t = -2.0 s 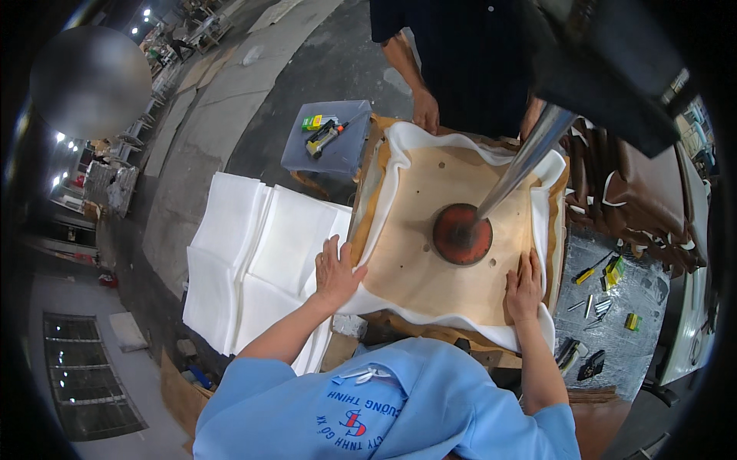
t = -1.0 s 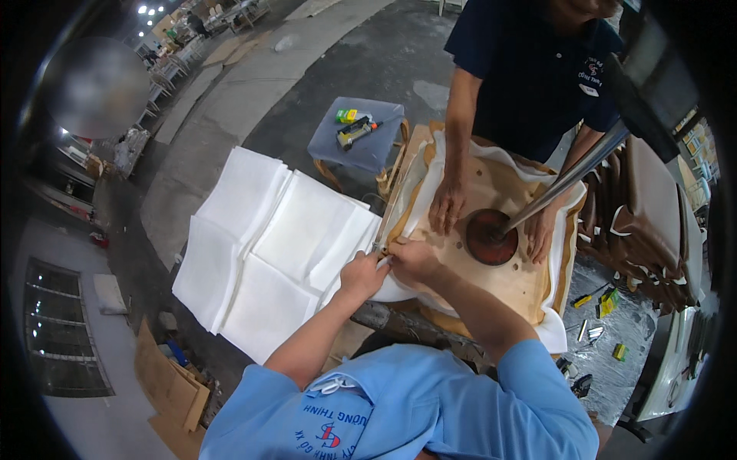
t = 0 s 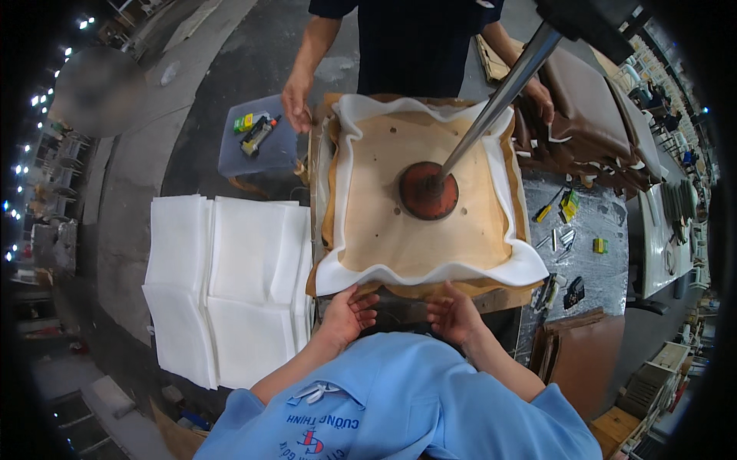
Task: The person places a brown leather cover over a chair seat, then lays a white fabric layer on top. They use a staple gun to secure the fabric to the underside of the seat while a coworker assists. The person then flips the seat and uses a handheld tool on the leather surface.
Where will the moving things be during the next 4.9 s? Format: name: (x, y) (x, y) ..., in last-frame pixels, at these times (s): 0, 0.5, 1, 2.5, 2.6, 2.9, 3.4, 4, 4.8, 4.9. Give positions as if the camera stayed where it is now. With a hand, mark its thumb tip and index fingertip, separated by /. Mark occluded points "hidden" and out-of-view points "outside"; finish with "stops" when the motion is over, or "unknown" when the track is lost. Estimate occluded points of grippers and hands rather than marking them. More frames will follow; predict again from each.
wooden chair seat with white padding and brown leather cover: (426, 195) (428, 196) (429, 196) (445, 205) (451, 206) (460, 203) (441, 196) (457, 196) (431, 201) (431, 200)
grey pneumatic staple gun: (548, 292) (548, 292) (548, 292) (548, 292) (548, 292) (548, 292) (545, 287) (566, 298) (513, 318) (510, 311)
left hand: (351, 279)/(371, 291) (362, 276)/(382, 291) (352, 270)/(360, 296) (416, 278)/(426, 298) (423, 278)/(429, 298) (470, 302)/(470, 275) (449, 284)/(447, 272) (461, 297)/(470, 274) (472, 263)/(466, 261) (473, 269)/(465, 266)
right hand: (447, 280)/(428, 301) (451, 276)/(436, 295) (435, 274)/(433, 297) (472, 283)/(465, 306) (473, 286)/(464, 308) (538, 296)/(530, 302) (544, 293)/(550, 293) (558, 298)/(562, 297) (498, 326)/(504, 305) (495, 319)/(499, 303)

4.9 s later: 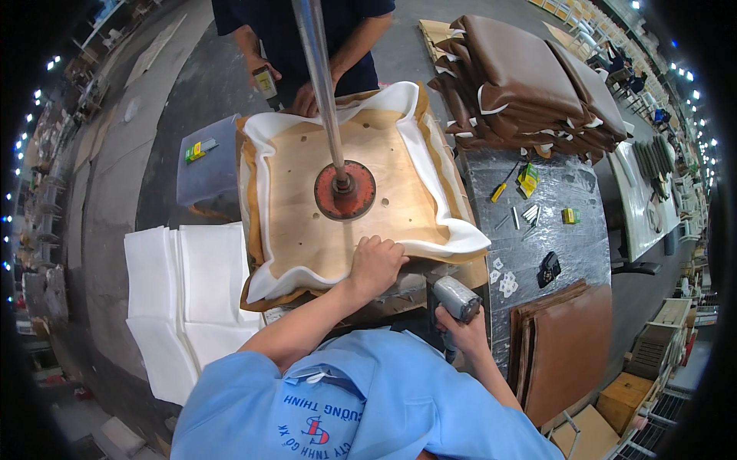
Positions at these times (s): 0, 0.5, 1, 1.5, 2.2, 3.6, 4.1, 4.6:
grey pneumatic staple gun: (454, 300) (447, 276) (443, 257) (436, 241) (438, 239) (435, 266) (382, 269) (380, 270)
left hand: (405, 261)/(396, 259) (403, 256)/(394, 253) (405, 247)/(397, 246) (408, 242)/(401, 242) (407, 236)/(401, 237) (354, 269)/(347, 268) (357, 261)/(351, 262) (358, 263)/(352, 265)
right hand: (436, 311)/(442, 293) (428, 285)/(434, 278) (425, 266)/(430, 267) (420, 250)/(426, 249) (422, 251)/(426, 247) (415, 279)/(422, 272) (364, 279)/(374, 274) (360, 280)/(373, 275)

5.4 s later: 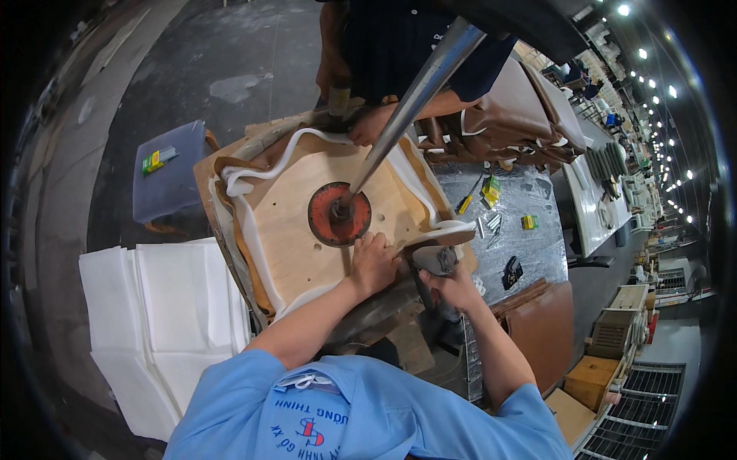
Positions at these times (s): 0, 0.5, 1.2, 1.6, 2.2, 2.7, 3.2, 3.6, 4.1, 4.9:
grey pneumatic staple gun: (433, 261) (423, 250) (419, 249) (417, 260) (420, 259) (411, 258) (414, 269) (412, 269) (412, 271) (404, 278)
left hand: (399, 263)/(393, 255) (400, 260)/(394, 254) (395, 262)/(390, 259) (392, 268)/(389, 264) (391, 270)/(384, 265) (387, 266)/(383, 260) (384, 277)/(376, 270) (382, 275)/(377, 272) (378, 276)/(372, 273) (371, 277)/(366, 272)
right hand: (419, 272)/(422, 265) (413, 261)/(418, 260) (409, 265)/(414, 260) (409, 274)/(416, 273) (409, 271)/(413, 269) (401, 274)/(406, 269) (404, 282)/(408, 282) (401, 284)/(408, 283) (400, 286)/(405, 281) (390, 291)/(397, 290)

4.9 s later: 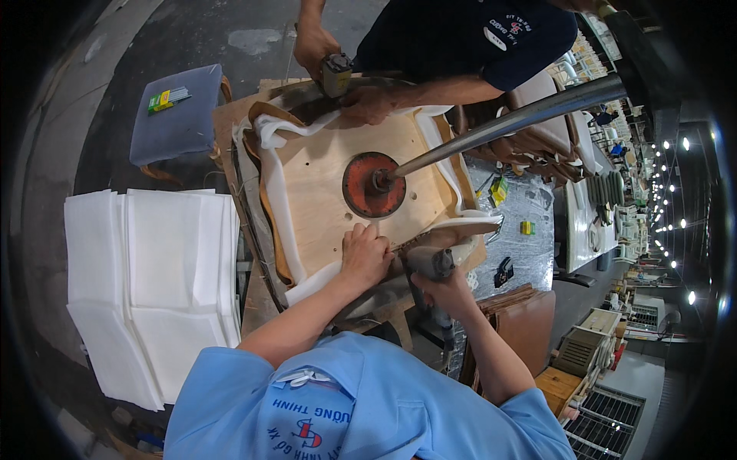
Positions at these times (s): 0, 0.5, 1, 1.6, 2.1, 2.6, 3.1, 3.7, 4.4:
grey pneumatic staple gun: (428, 263) (421, 261) (418, 268) (417, 267) (416, 269) (409, 297) (392, 285) (395, 284) (400, 282)
left hand: (390, 257)/(386, 251) (387, 254)/(387, 252) (390, 253)/(388, 252) (383, 303)/(391, 279) (384, 300)/(391, 275) (345, 308)/(344, 305) (359, 316)/(361, 293) (284, 313)/(310, 322) (302, 311)/(325, 322)
right hand: (414, 274)/(418, 274) (408, 272)/(416, 276) (405, 279)/(411, 284) (403, 279)/(407, 281) (399, 279)/(404, 283) (393, 305)/(407, 278) (376, 298)/(389, 265) (377, 301)/(388, 267) (385, 301)/(397, 274)

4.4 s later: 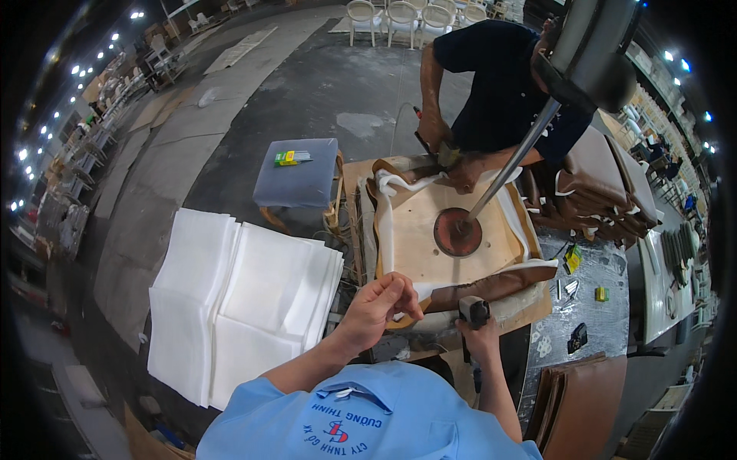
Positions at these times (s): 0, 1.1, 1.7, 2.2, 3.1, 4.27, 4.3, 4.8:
left hand: (395, 278)/(409, 294) (360, 253)/(366, 268) (379, 275)/(379, 292) (381, 277)/(381, 294) stops

